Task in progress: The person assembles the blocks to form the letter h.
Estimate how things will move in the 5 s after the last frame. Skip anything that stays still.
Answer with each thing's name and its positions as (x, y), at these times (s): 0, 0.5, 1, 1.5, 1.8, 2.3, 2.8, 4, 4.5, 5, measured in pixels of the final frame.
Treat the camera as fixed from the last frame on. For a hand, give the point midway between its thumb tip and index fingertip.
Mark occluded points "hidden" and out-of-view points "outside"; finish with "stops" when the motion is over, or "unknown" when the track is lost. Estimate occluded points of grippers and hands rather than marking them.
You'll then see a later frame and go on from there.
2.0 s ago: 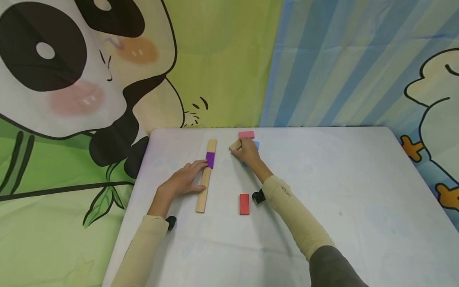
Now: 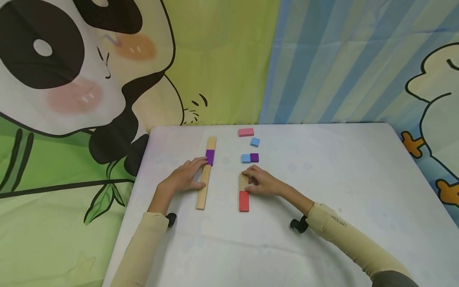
pink rectangular block: (246, 132) (246, 132) (246, 132) (246, 132) (246, 132) (246, 132) (246, 132) (244, 133) (242, 133) (229, 155)
right hand: (242, 183) (241, 185) (249, 178) (254, 178) (254, 177) (251, 174) (246, 157) (240, 134) (238, 134) (225, 156)

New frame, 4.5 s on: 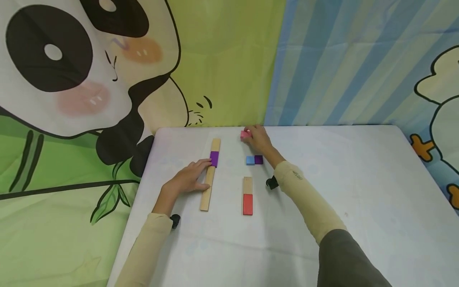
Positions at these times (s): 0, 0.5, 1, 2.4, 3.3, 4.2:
pink rectangular block: (246, 135) (233, 157) (226, 162) stops
right hand: (242, 135) (229, 158) (221, 164) (221, 164) (247, 153) (263, 164)

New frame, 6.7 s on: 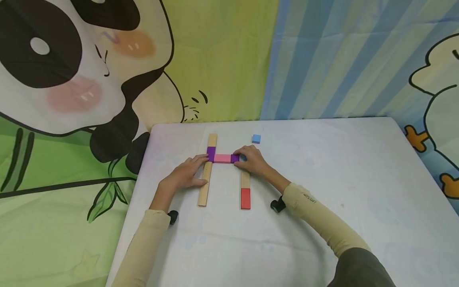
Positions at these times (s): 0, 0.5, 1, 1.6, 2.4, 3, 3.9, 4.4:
blue square block: (256, 139) (256, 139) (256, 139) (257, 138) (256, 139) (243, 147) (244, 152) (245, 157)
right hand: (232, 160) (238, 152) (251, 143) (254, 137) (251, 139) (238, 148) (240, 153) (240, 158)

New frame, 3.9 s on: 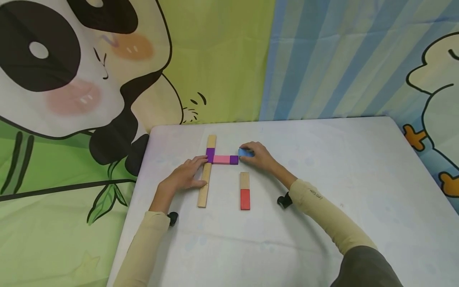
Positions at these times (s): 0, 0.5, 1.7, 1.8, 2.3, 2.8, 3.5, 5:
blue square block: (250, 155) (250, 155) (250, 155) (250, 155) (250, 155) (257, 157) (258, 158) (247, 168)
right hand: (239, 154) (239, 159) (240, 156) (243, 154) (253, 155) (252, 156) (252, 157) (242, 169)

